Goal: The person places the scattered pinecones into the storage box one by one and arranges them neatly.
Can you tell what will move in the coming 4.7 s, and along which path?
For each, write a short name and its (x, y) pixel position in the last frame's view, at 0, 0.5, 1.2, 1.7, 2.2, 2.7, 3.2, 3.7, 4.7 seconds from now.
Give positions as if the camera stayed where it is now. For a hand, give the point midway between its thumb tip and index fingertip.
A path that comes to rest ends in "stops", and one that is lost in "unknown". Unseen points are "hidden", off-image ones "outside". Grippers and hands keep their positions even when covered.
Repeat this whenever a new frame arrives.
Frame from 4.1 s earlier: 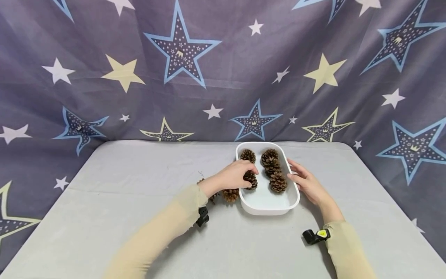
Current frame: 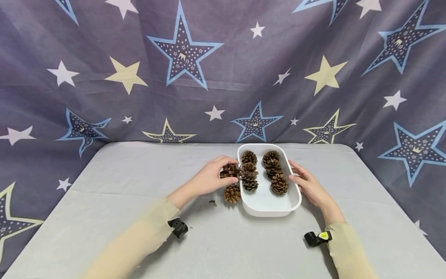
dark spiky pinecone: (231, 172) (251, 175) (269, 188) (277, 194) (280, 196) (282, 197) stops
left hand: (234, 170) (254, 173) (271, 190) (278, 196) (281, 197) (281, 196) (282, 195) (281, 197) (278, 192)

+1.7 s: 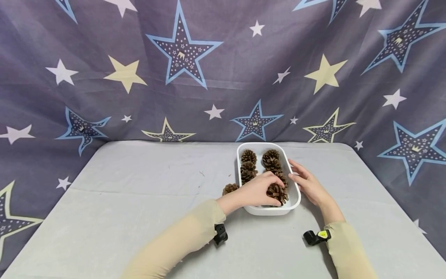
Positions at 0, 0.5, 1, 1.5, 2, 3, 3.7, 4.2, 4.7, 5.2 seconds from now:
left hand: (277, 195) (280, 196) (281, 195) (281, 194) (280, 196) (278, 191) (247, 179) (229, 185) (231, 193) (232, 190)

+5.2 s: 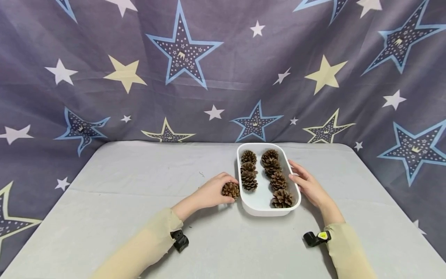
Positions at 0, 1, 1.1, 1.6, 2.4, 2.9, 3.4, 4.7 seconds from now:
light brown round pinecone: (231, 191) (228, 183) (228, 181) (241, 174) (255, 190) (255, 195) stops
left hand: (232, 191) (230, 180) (231, 179) (244, 172) (256, 186) (259, 191) stops

